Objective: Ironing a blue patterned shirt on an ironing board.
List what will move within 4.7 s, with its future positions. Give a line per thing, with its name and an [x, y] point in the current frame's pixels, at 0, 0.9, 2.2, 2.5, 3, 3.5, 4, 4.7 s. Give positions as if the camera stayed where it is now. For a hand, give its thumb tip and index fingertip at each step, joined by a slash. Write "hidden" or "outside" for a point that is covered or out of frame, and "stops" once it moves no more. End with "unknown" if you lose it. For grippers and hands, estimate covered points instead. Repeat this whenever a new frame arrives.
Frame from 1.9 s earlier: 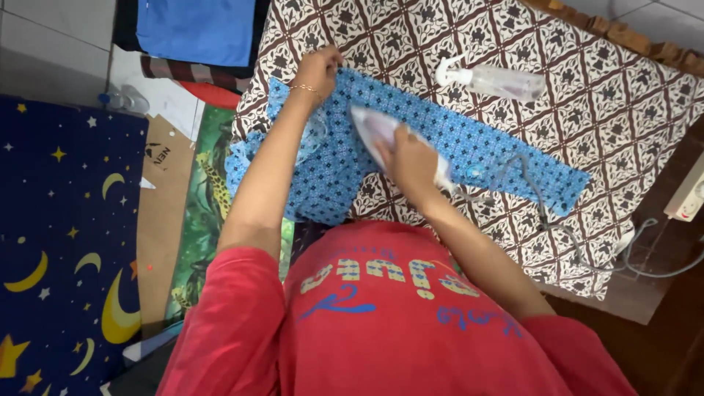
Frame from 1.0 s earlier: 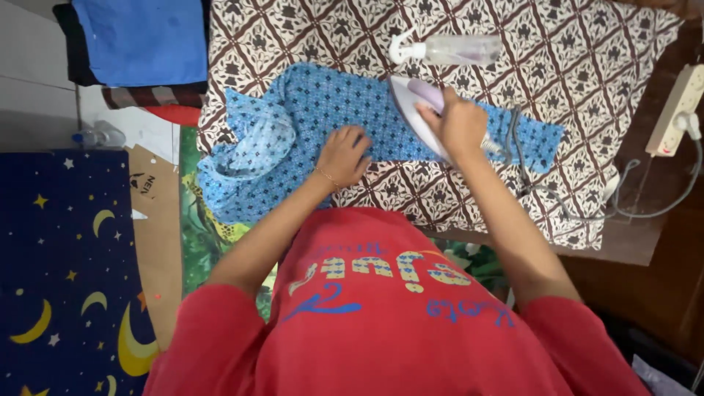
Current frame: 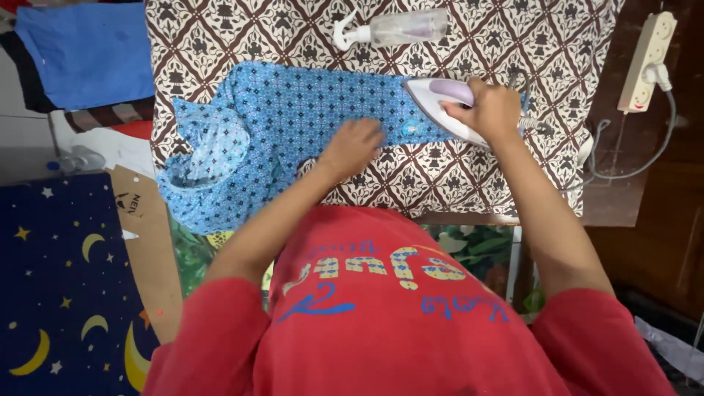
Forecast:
white and purple iron: [453, 109] [472, 89] [469, 92] [469, 128] [556, 83] [565, 85] stops
blue patterned shirt: [297, 119] [297, 119] [297, 119] [297, 119] [297, 119] [297, 119] [297, 119] [284, 135]
clear spray bottle: [398, 29] [398, 29] [398, 29] [398, 29] [398, 29] [398, 29] outside outside
left hand: [377, 152]/[382, 132] [461, 175]/[478, 158] [481, 185]/[494, 160] [421, 148]/[431, 149] [412, 115]/[411, 78] [270, 150]/[231, 123] [254, 155]/[230, 126] [243, 153]/[241, 126]
right hand: [440, 105]/[467, 88] [458, 88]/[487, 73] [457, 93]/[477, 80] [456, 135]/[475, 123] [556, 63]/[590, 62] [420, 89]/[420, 58] outside outside

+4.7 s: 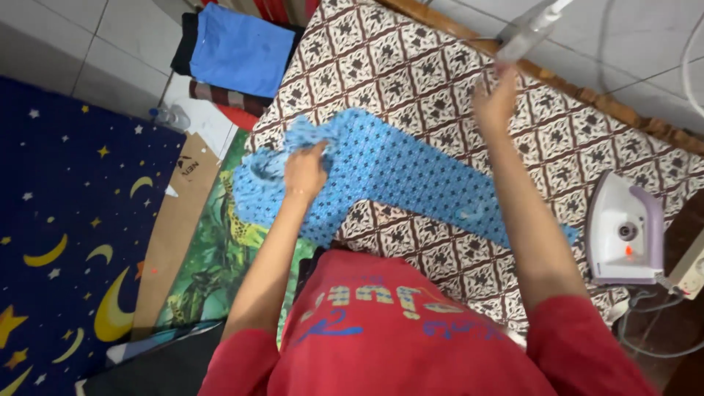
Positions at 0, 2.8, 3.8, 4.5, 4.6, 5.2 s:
blue patterned shirt: [352, 165] [496, 160] [421, 171] [414, 182] stops
left hand: [318, 163]/[327, 142] outside [295, 177]/[294, 182] [261, 195]/[235, 177] [274, 180]/[245, 160] [355, 132]/[357, 113]
right hand: [471, 78]/[492, 65] [384, 245]/[397, 228] [512, 275]/[519, 272] [520, 305]/[524, 301] [531, 273]/[534, 274] [526, 233]/[541, 239]

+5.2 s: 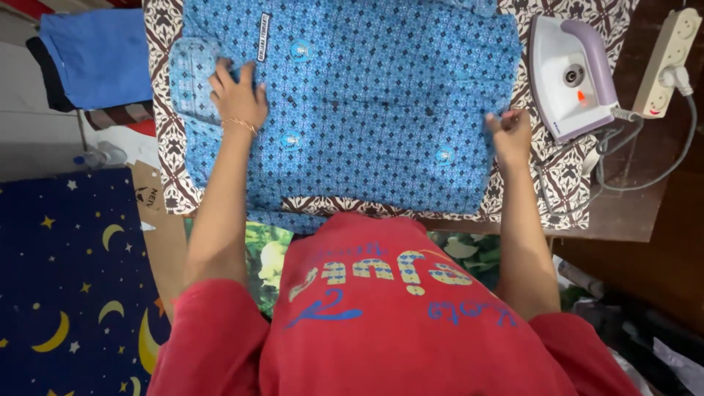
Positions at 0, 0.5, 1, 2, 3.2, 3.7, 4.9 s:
left hand: [262, 88]/[253, 65] [278, 102]/[279, 95] [380, 115]/[382, 107] [374, 110]/[382, 101] [373, 105]/[378, 99] [384, 114]/[389, 109] [377, 107]/[380, 98]
right hand: [489, 117]/[505, 116] [504, 128]/[518, 124] [399, 112]/[394, 106] [388, 116]/[388, 108] [388, 114]/[384, 110] [389, 123]/[387, 116] [388, 113]/[386, 107]

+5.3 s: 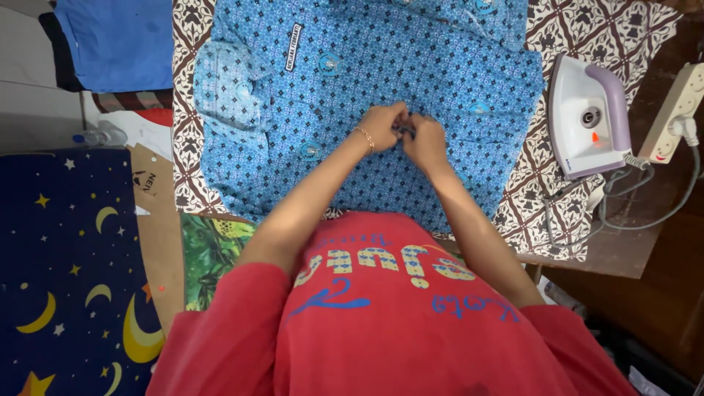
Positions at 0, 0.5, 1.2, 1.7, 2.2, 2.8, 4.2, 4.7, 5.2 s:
right hand: [406, 131]/[409, 124] [404, 130]/[411, 123] [409, 143]/[410, 140] [411, 132]/[413, 129] [406, 133]/[412, 128] [411, 130]/[411, 128] [415, 125]/[416, 122] [408, 157]/[405, 151] [408, 139]/[413, 133]

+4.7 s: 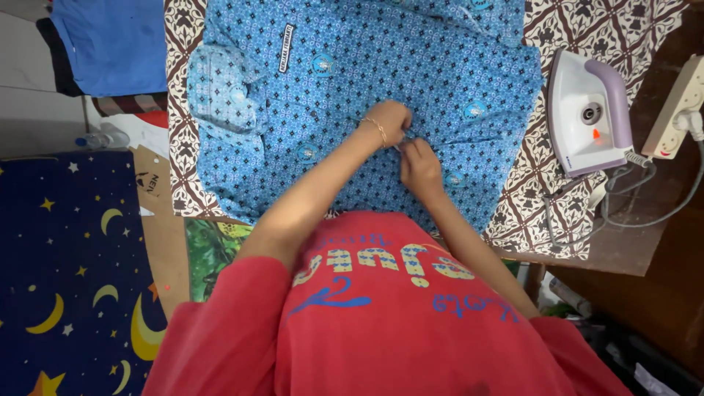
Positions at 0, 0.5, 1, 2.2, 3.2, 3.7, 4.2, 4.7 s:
white and purple iron: [590, 113] [590, 113] [590, 113] [590, 113] [590, 113] [665, 177] [696, 178] [675, 172]
left hand: [398, 133]/[405, 126] [402, 126]/[404, 121] [397, 125]/[406, 119] [394, 129]/[401, 117] [409, 149]/[417, 122] [476, 189]/[493, 167] [504, 201]/[519, 190] [343, 35]/[341, 34]
right hand: [405, 154]/[402, 148] [405, 136]/[410, 130] [406, 133]/[408, 128] [403, 130]/[403, 123] [578, 109]/[619, 94] [682, 182]/outside [672, 192]/outside [625, 188]/[643, 196]

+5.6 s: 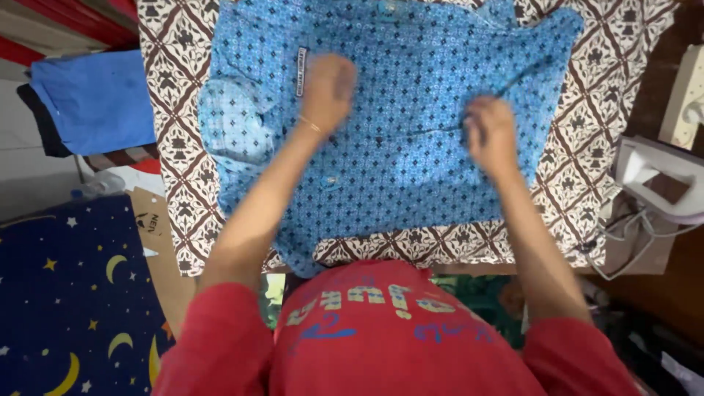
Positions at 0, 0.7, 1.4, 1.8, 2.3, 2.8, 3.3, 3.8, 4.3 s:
blue patterned shirt: [380, 126] [393, 139] [391, 151] [389, 152] [379, 151] [382, 145] [378, 146] [388, 143] [388, 143]
left hand: [347, 78]/[349, 69] [240, 207]/[232, 202] [217, 168]/[205, 164] [209, 129]/[215, 133] outside [266, 8]/outside [347, 52]/[358, 30] [407, 117]/[417, 83] [525, 112]/[544, 89]
right hand: [473, 121]/[472, 112] [536, 212]/[544, 215] [527, 219]/[548, 213] [524, 220]/[546, 212] [543, 55]/[547, 47] outside [558, 39]/[563, 40] [481, 118]/[488, 90] [532, 140]/[546, 144]

